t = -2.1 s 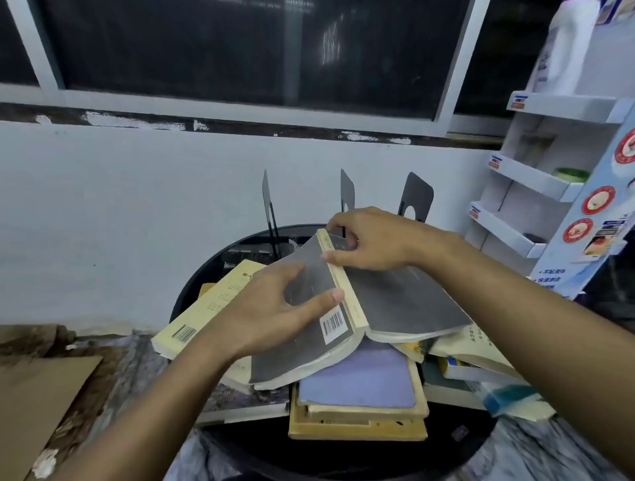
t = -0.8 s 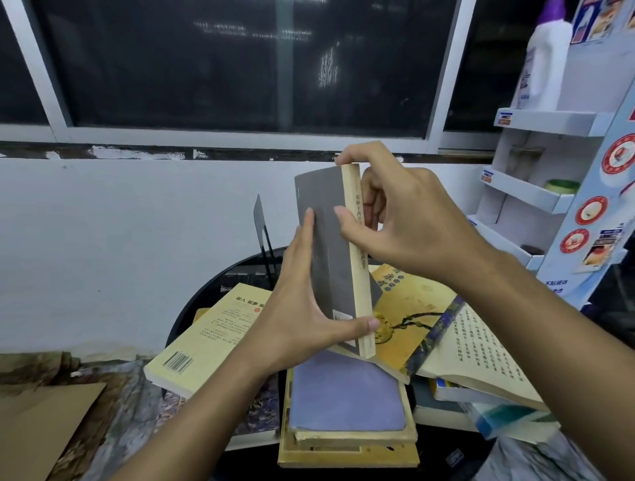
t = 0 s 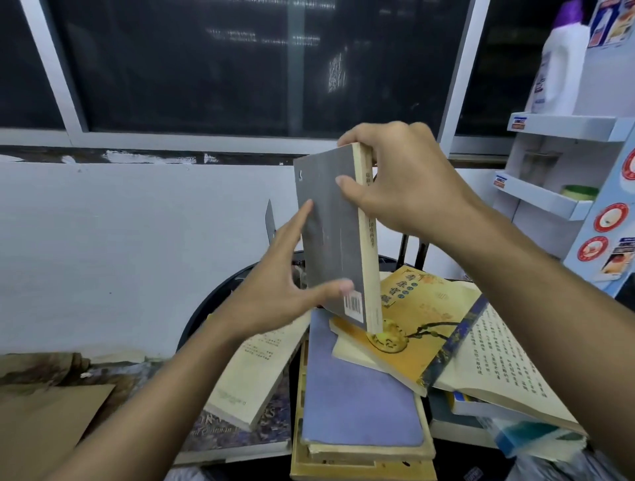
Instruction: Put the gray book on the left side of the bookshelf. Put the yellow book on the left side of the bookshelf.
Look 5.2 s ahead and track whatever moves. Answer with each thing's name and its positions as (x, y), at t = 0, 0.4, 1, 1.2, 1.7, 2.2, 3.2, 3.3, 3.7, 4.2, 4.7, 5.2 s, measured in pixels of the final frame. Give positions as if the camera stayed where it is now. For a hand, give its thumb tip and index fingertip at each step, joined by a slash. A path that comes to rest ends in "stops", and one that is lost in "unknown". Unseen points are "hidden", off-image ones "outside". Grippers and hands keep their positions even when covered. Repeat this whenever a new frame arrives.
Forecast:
gray book with cream spine: (339, 236) (312, 217) (295, 234) (292, 241) (284, 244) (279, 243) (301, 228) stops
yellow book with dark blue spine: (417, 325) (417, 325) (417, 325) (417, 325) (417, 325) (417, 325) (417, 325) (417, 325) (417, 325) (476, 332) (454, 312) (448, 303)
left hand: (353, 286)/(312, 197) (280, 243)/(264, 194) (272, 248)/(268, 204) (273, 248)/(270, 205) (280, 256)/(271, 203) (282, 257)/(270, 202) (330, 234)/(326, 210) (349, 245)/(344, 224) (387, 288)/(367, 278) (381, 307)/(367, 291) (372, 298)/(359, 294) (374, 287)/(368, 284)
right hand: (340, 172)/(339, 149) (316, 167)/(317, 145) (302, 202)/(304, 182) (297, 211)/(300, 191) (279, 232)/(276, 200) (283, 256)/(269, 201) (340, 244)/(340, 225) (365, 256)/(367, 239) (465, 307)/(478, 304) (457, 322)/(472, 321) (438, 288)/(439, 283) (433, 284)/(436, 283)

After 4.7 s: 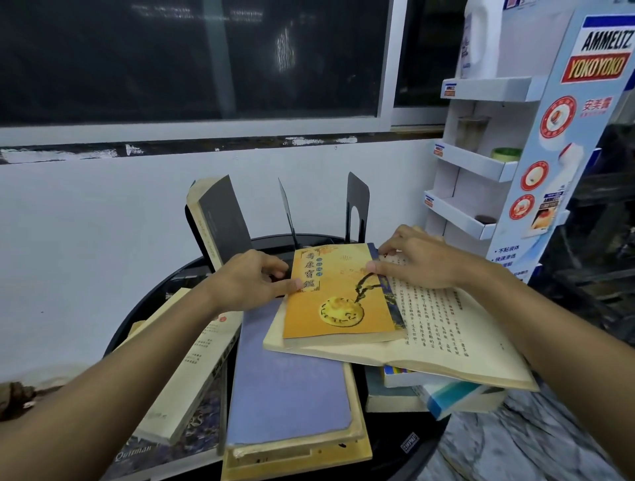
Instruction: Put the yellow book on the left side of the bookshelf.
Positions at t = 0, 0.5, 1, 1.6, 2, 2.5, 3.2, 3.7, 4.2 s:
yellow book with dark blue spine: (342, 293) (343, 292) (334, 241) (321, 228) (303, 219) (252, 210) (232, 220) (224, 225) (221, 230)
left hand: (304, 282)/(295, 280) (307, 271)/(305, 267) (301, 229)/(293, 200) (291, 212)/(285, 176) (270, 215)/(259, 170) (211, 224)/(204, 190) (203, 222)/(197, 193) stops
right hand: (369, 264)/(376, 257) (364, 260)/(373, 258) (363, 209)/(373, 170) (340, 195)/(343, 136) (311, 181)/(314, 123) (245, 175)/(249, 129) (230, 197)/(227, 162) (221, 220)/(223, 191) (212, 231)/(214, 194)

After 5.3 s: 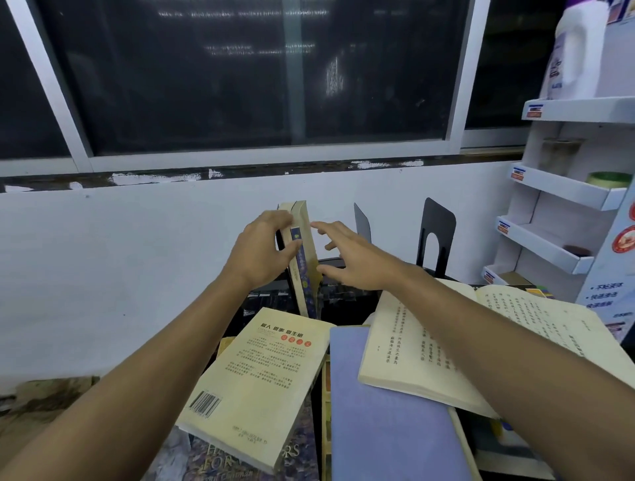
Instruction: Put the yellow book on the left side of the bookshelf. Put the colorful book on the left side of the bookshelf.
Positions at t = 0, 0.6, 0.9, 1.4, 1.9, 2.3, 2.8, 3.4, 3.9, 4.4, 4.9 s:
colorful blue-covered book: (481, 332) (481, 332) (490, 353) (494, 352) (539, 349) (595, 358) (574, 366) (577, 359) (577, 282) (560, 267) (573, 270)
left hand: (300, 239)/(292, 218) (410, 299)/(397, 293) (423, 322)/(399, 324) (421, 318)/(397, 310) (483, 247)/(496, 242) (561, 304)/(558, 293) (522, 346)/(492, 307) (520, 338)/(501, 314) (512, 272)/(495, 206) (507, 275)/(504, 226) (539, 301)/(536, 240)
right hand: (316, 266)/(311, 221) (436, 316)/(417, 280) (508, 348)/(483, 308) (601, 365)/(565, 320) (625, 335)/(584, 299) outside/(623, 316) outside/(606, 342) (630, 332)/(613, 320) outside (612, 268)/outside (560, 272)/(595, 176)

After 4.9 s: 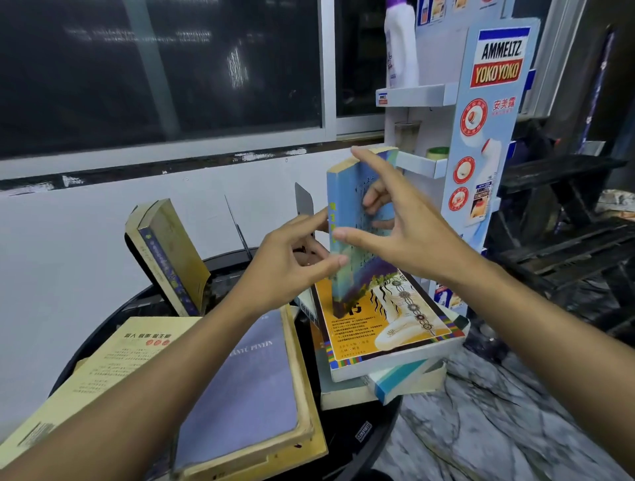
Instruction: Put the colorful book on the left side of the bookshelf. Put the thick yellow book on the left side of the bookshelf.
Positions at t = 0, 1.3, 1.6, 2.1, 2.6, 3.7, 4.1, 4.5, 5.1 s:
colorful blue-covered book: (359, 228) (307, 224) (242, 229) (199, 233) (192, 240) (186, 255) (185, 255) (190, 244) (190, 244)
left hand: (345, 258)/(341, 207) (272, 265)/(265, 224) (180, 253)/(174, 218) (145, 250)/(139, 234) (149, 240)/(149, 229) (151, 238)/(151, 215) (149, 239)/(148, 216) (154, 230)/(152, 217) (265, 263)/(259, 258)
right hand: (339, 230)/(358, 149) (306, 189)/(315, 140) (232, 188)/(236, 145) (192, 195)/(185, 163) (179, 209)/(182, 187) (181, 262)/(163, 213) (181, 262)/(158, 214) (178, 261)/(171, 211) (305, 258)/(302, 241)

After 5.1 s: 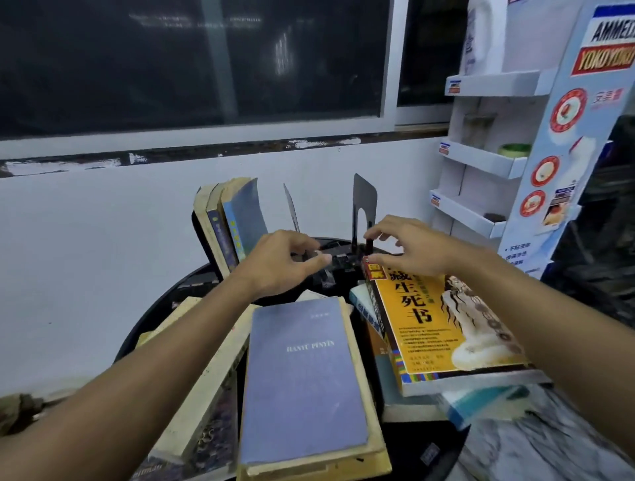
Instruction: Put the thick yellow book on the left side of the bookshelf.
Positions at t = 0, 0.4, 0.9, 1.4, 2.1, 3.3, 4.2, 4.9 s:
thick yellow book with black spine: (449, 322) (458, 318) (463, 318) (466, 306) (462, 223) (476, 252) (502, 248) (361, 228)
left hand: (330, 258)/(321, 251) (378, 278)/(358, 271) (389, 281)/(377, 284) (391, 267)/(382, 260) (384, 207)/(372, 157) (431, 272)/(420, 206) (496, 284)/(454, 216) (272, 226)/(260, 186)
right hand: (369, 256)/(364, 237) (450, 264)/(452, 248) (461, 271)/(456, 278) (471, 256)/(461, 250) (491, 188)/(498, 150) (440, 212)/(450, 144) (489, 187)/(501, 138) (352, 146)/(357, 111)

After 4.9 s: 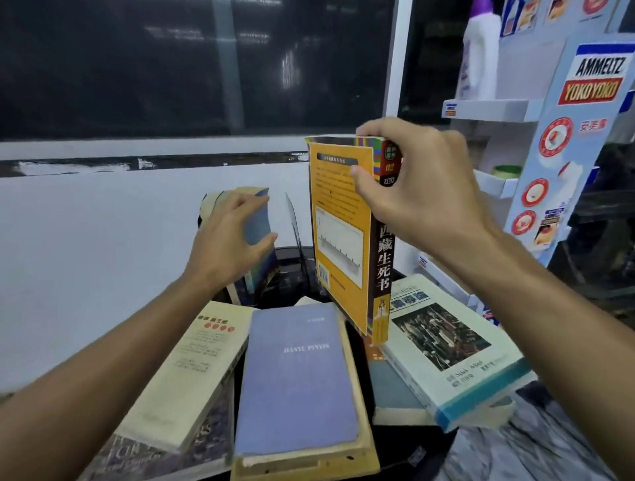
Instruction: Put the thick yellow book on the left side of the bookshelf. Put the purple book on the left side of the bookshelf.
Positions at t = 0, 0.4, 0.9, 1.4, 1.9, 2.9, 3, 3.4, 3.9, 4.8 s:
thick yellow book with black spine: (355, 236) (283, 226) (267, 225) (257, 228) (254, 241) (246, 244) stops
left hand: (274, 233)/(264, 195) (242, 234)/(234, 195) (236, 233)/(231, 201) (232, 232)/(228, 203) (232, 233)/(228, 203) (230, 231)/(225, 203) (229, 231)/(225, 203) (232, 232)/(228, 202) (257, 297)/(253, 283) (278, 356)/(253, 378)
right hand: (351, 163)/(357, 132) (273, 154)/(278, 136) (261, 162)/(268, 147) (253, 179)/(261, 163) (248, 198)/(255, 180) (247, 234)/(233, 191) (247, 234)/(233, 191) (257, 231)/(245, 191) (317, 289)/(320, 281) (324, 356)/(320, 344)

